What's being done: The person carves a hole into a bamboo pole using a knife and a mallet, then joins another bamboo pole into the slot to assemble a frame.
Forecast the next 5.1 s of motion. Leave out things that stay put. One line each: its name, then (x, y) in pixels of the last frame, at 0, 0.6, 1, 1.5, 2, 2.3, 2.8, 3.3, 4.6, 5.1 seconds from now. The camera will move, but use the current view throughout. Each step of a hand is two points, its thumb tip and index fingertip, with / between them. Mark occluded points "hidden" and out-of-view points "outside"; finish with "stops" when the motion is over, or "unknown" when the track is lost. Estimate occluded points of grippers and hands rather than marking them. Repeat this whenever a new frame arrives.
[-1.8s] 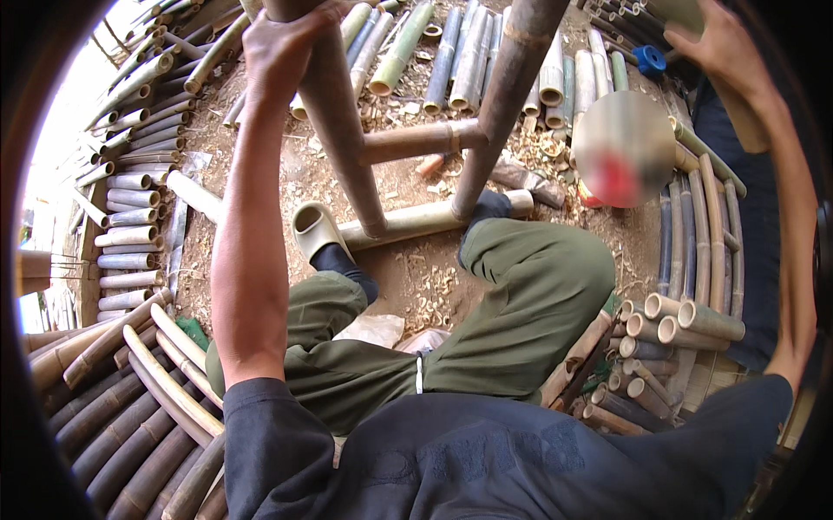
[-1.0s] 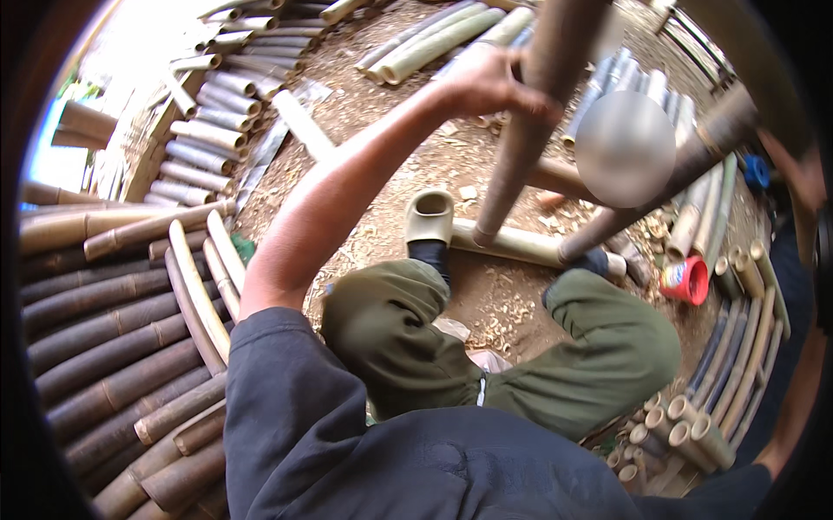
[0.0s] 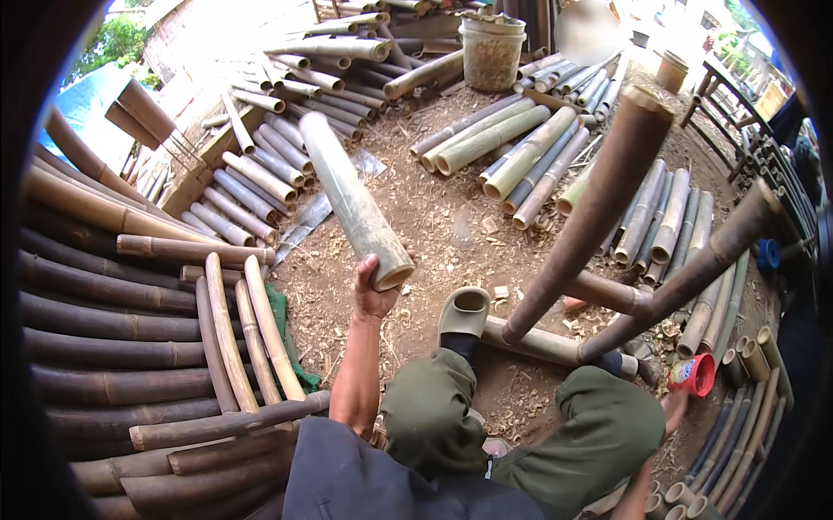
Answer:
bamboo frame with two dark uprights and crossbar: (609, 294) (609, 294) (609, 294) (609, 294) (609, 294) (609, 294) (603, 306) (593, 301) (607, 304) (602, 281)
thick pale green bamboo pole with two holes: (354, 201) (815, 244) (763, 136) (750, 144) (773, 163) (776, 169) (756, 149) (739, 136) (762, 183) (724, 123)
wooden club mallet: hidden hidden hidden hidden hidden hidden (649, 465) (649, 465) (649, 465) (568, 441)
left hand: (372, 258)/(392, 235) (640, 172)/(606, 142) outside/(581, 30) (607, 31)/(620, 41) (653, 116)/(673, 52) (670, 123)/(695, 61) (654, 122)/(679, 43) (641, 109)/(677, 45) (669, 140)/(704, 88) (609, 32)/(597, 13)
right hand: (666, 402)/(685, 390) (763, 230)/(727, 187) unknown

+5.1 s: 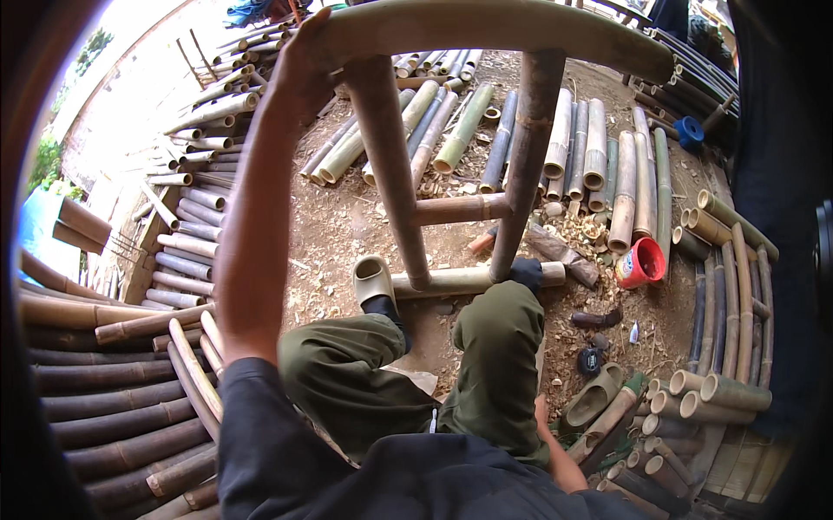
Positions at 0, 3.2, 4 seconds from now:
bamboo frame with two dark uprights and crossbar: (461, 209) (482, 206) (482, 205)
thick pale green bamboo pole with two holes: (482, 23) (499, 37) (496, 38)
wooden club mallet: (540, 374) (704, 26) hidden
left hand: (330, 32)/(336, 17) (344, 33)/(364, 28) (355, 37)/(373, 29)
right hand: (516, 396)/(538, 397) (652, 13)/outside outside

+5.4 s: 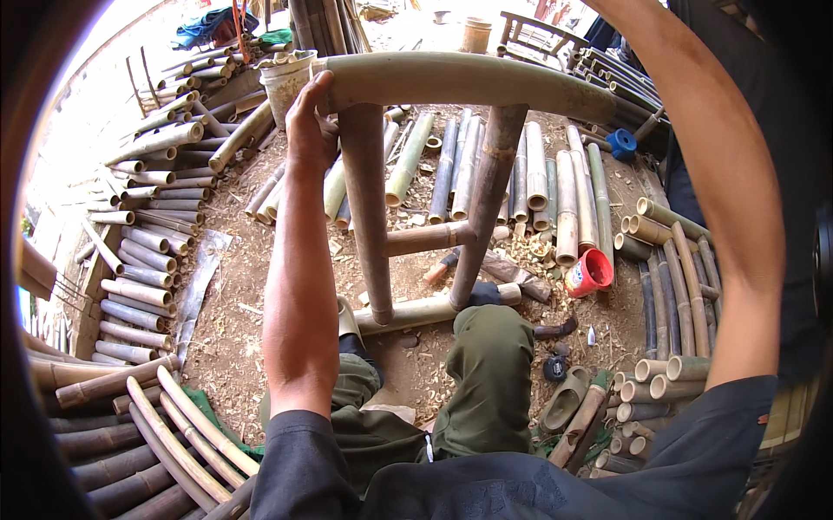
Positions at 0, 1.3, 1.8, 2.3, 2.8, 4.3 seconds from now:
bamboo frame with two dark uprights and crossbar: (426, 238) (431, 235) (426, 237) (418, 247) (544, 234) hidden
thick pale green bamboo pole with two holes: (458, 78) (458, 78) (420, 97) (358, 88) (689, 189) hidden
wooden club mallet: hidden (643, 105) (540, 345) (557, 418) stops
left hand: (318, 76)/(331, 72) (300, 77)/(312, 68) (361, 108)/(337, 100) (368, 170)/(340, 154) (619, 188)/(598, 128) (231, 360)/(227, 368)
right hand: outside (577, 66)/(567, 2) (526, 375)/(547, 349) (530, 357)/(544, 336) (525, 247)/(537, 218) (711, 303)/(711, 311)

